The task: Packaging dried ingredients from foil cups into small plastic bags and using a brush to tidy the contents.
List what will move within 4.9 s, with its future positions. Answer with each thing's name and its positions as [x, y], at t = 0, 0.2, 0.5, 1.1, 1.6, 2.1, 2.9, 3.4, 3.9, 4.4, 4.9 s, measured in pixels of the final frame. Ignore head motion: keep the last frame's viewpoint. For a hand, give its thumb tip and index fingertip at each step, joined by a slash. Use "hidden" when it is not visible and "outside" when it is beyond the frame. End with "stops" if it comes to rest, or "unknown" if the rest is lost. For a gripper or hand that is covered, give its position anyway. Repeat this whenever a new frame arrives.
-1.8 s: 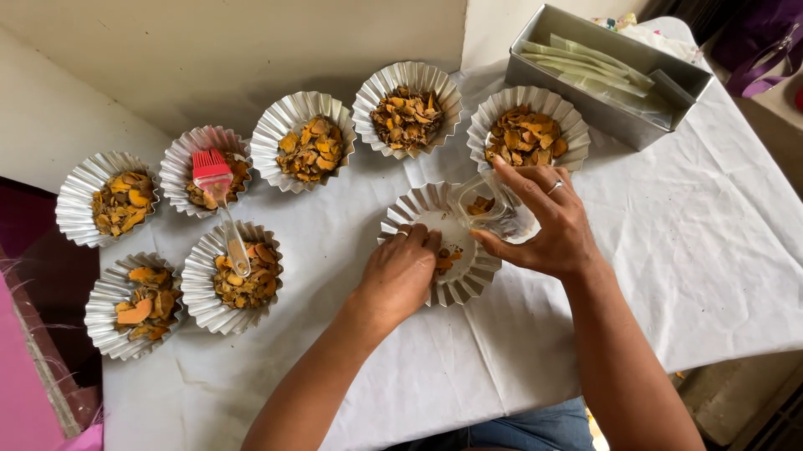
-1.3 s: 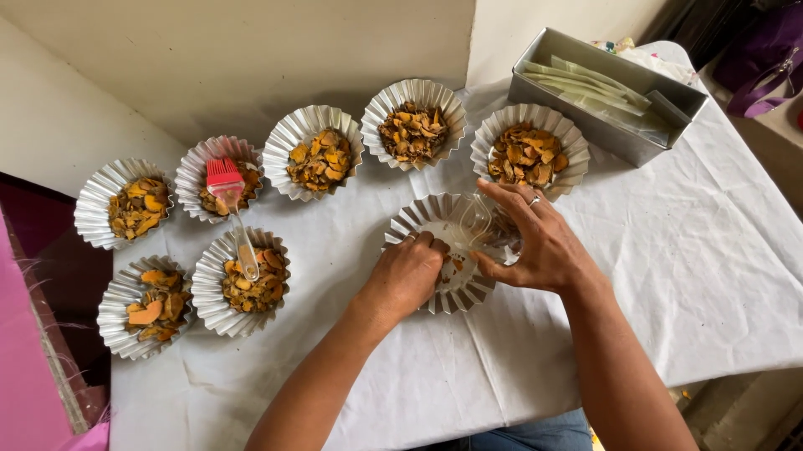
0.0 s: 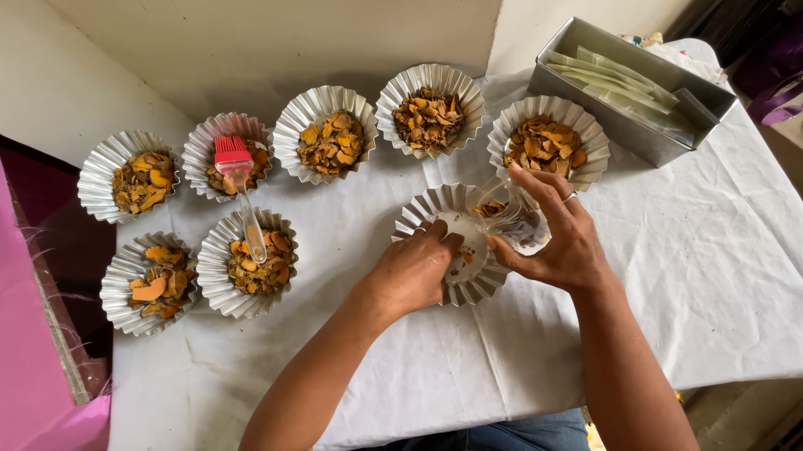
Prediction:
small clear plastic bag: [512, 218] [508, 217] [508, 217] [506, 220] [501, 221] [496, 231] [496, 227] [498, 227] [545, 187] [540, 191] [524, 205]
left hand: [430, 271]/[452, 253] [434, 255]/[454, 239] [445, 255]/[462, 236] [435, 270]/[449, 253] [439, 241]/[445, 237] [463, 216]/[478, 195] [492, 248]/[483, 221] [493, 255]/[485, 231] [449, 224]/[465, 215] [428, 248]/[438, 242] [439, 267]/[444, 262]
right hand: [487, 240]/[510, 168] [484, 242]/[506, 171] [486, 242]/[506, 170] [484, 244]/[501, 172] [485, 246]/[499, 175] [474, 251]/[490, 179] [479, 245]/[497, 180] [487, 241]/[500, 184] [520, 204]/[609, 135] [513, 211]/[595, 136] [493, 225]/[564, 147]

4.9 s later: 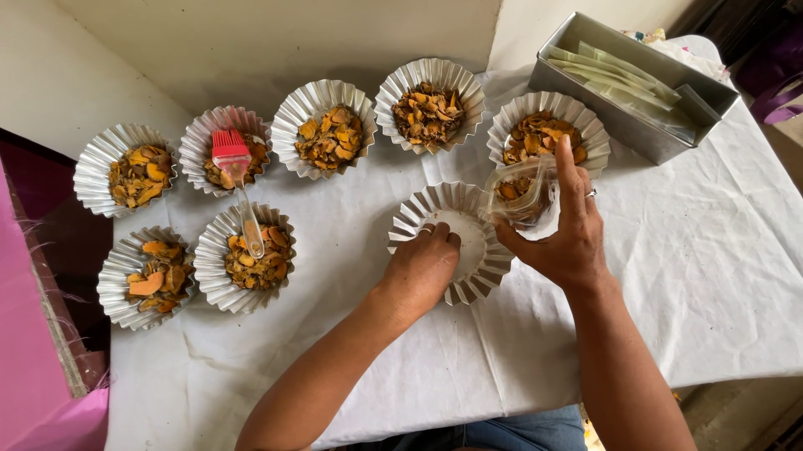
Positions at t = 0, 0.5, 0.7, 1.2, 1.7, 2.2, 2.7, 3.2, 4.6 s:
small clear plastic bag: [524, 198] [517, 198] [508, 206] [491, 226] [508, 203] stops
left hand: [438, 260]/[444, 256] [445, 250]/[449, 247] [426, 214]/[439, 215] [450, 227]/[467, 226] [417, 260]/[435, 246] [438, 246]/[454, 238] [440, 251]/[449, 254] [440, 231]/[450, 229] [431, 238]/[435, 232]
right hand: [494, 218]/[565, 139] [491, 216]/[553, 139] [488, 228]/[536, 146] [467, 247]/[496, 178] [490, 221]/[534, 147] [488, 222]/[531, 146] [488, 222]/[530, 147] [489, 224]/[528, 147] [492, 223]/[524, 150]

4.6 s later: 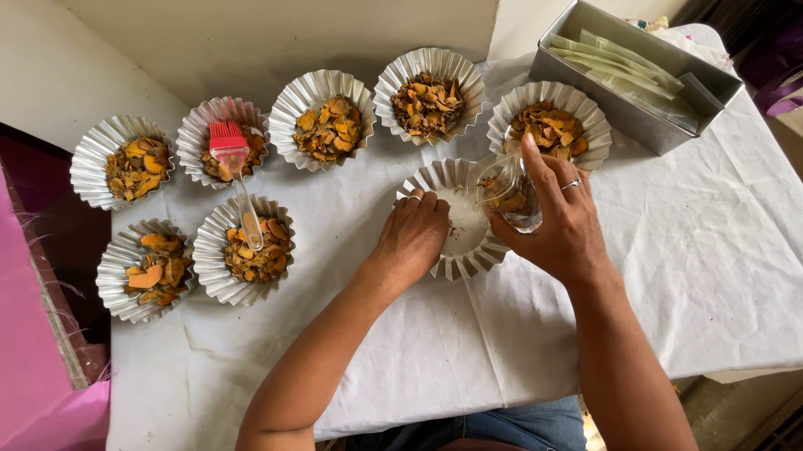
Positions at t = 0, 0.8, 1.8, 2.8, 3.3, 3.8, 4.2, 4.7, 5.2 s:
small clear plastic bag: [506, 194] [491, 212] [494, 239] [497, 258] [625, 261] [706, 263] stops
nearly empty fluted foil cup: [453, 219] [453, 219] [453, 219] [453, 219] [443, 229] [437, 226] [429, 236] [377, 219] [439, 206]
left hand: [430, 228]/[435, 222] [465, 207]/[466, 206] [472, 243]/[482, 236] [499, 241]/[458, 253] [422, 234]/[396, 223] [414, 257]/[404, 250] [383, 254]/[389, 254] [370, 266]/[370, 249] [291, 260]/[291, 264]
right hand: [492, 213]/[525, 137] [474, 235]/[503, 163] [514, 212]/[491, 205] [519, 223]/[512, 218] unknown

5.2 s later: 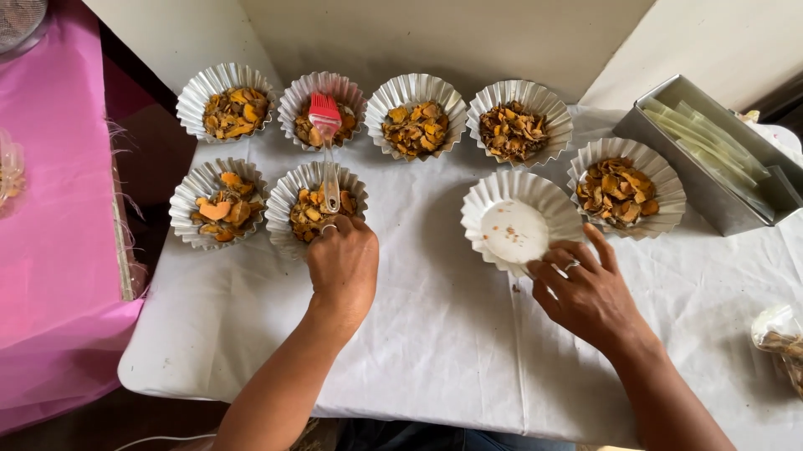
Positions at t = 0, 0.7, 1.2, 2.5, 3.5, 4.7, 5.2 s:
nearly empty fluted foil cup: [522, 223] [523, 231] [523, 232] [487, 233] stops
fluted foil cup of dried slices: [316, 207] [408, 223] [386, 221] stops
red silicone brush with clear handle: [327, 150] [327, 150] [329, 149] [306, 175] [317, 172] [297, 178] [279, 173]
left hand: [352, 237]/[350, 241] [460, 254]/[445, 257] [340, 177]/[342, 163] [204, 167]/[252, 169] [345, 180]/[355, 178] [333, 173]/[341, 164] [315, 167]/[326, 154]
right hand: [538, 273]/[534, 269] [541, 286]/[538, 265] [539, 273]/[540, 262] [374, 218]/[364, 121] [458, 273]/[471, 257] unknown

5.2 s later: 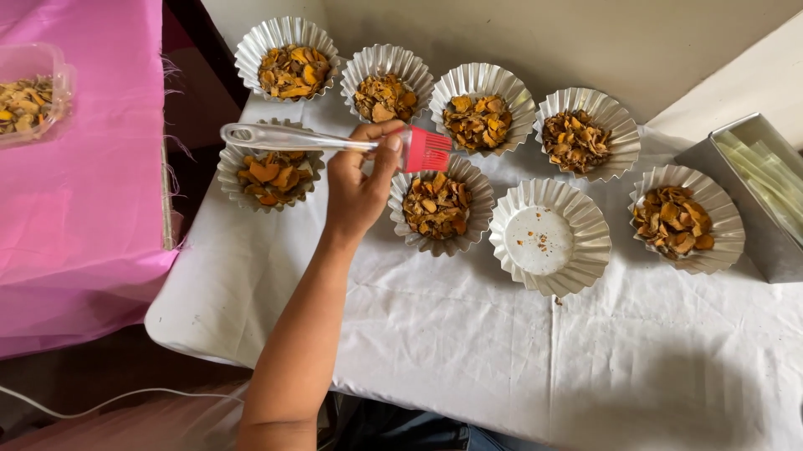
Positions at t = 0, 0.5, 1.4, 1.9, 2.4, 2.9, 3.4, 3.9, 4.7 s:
nearly empty fluted foil cup: [550, 237] [550, 237] [550, 237] [551, 248] [582, 260] [555, 233] stops
red silicone brush with clear handle: [339, 143] [103, 175] [82, 279] [442, 229] [385, 175] [372, 178] [358, 181] [369, 204] [369, 196]
fluted foil cup of dried slices: hidden [465, 303] [303, 282] [230, 273] stops
dried orange slice: hidden hidden hidden hidden hidden hidden hidden [487, 198] [574, 243]
left hand: [397, 143]/[405, 131] [214, 146]/[220, 101] [221, 247]/[230, 198] [497, 214]/[499, 188] [428, 166]/[428, 147] [420, 161]/[416, 144] [405, 159]/[401, 140] [433, 186]/[435, 168] [412, 171]/[408, 149]

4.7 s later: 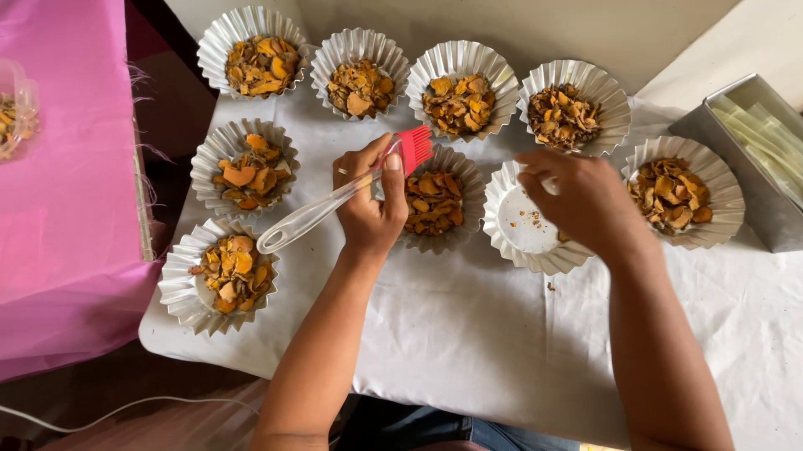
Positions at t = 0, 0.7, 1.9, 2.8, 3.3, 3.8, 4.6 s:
red silicone brush with clear handle: [349, 189] [340, 190] [339, 196] [343, 197] [334, 188] [326, 186] [366, 191]
dried orange slice: hidden hidden [480, 166] [522, 211] [544, 235] stops
left hand: [392, 159]/[386, 137] [388, 159]/[383, 136] [386, 166]/[385, 148] [391, 165]/[388, 147] [394, 169]/[400, 158] [374, 160]/[378, 146] [409, 172]/[411, 161]
right hand: [522, 178]/[515, 163] [437, 189]/[438, 180] [495, 168]/[496, 167] [451, 191]/[454, 191] [481, 157]/[476, 158] [442, 184]/[456, 180] [459, 163]/[455, 166]

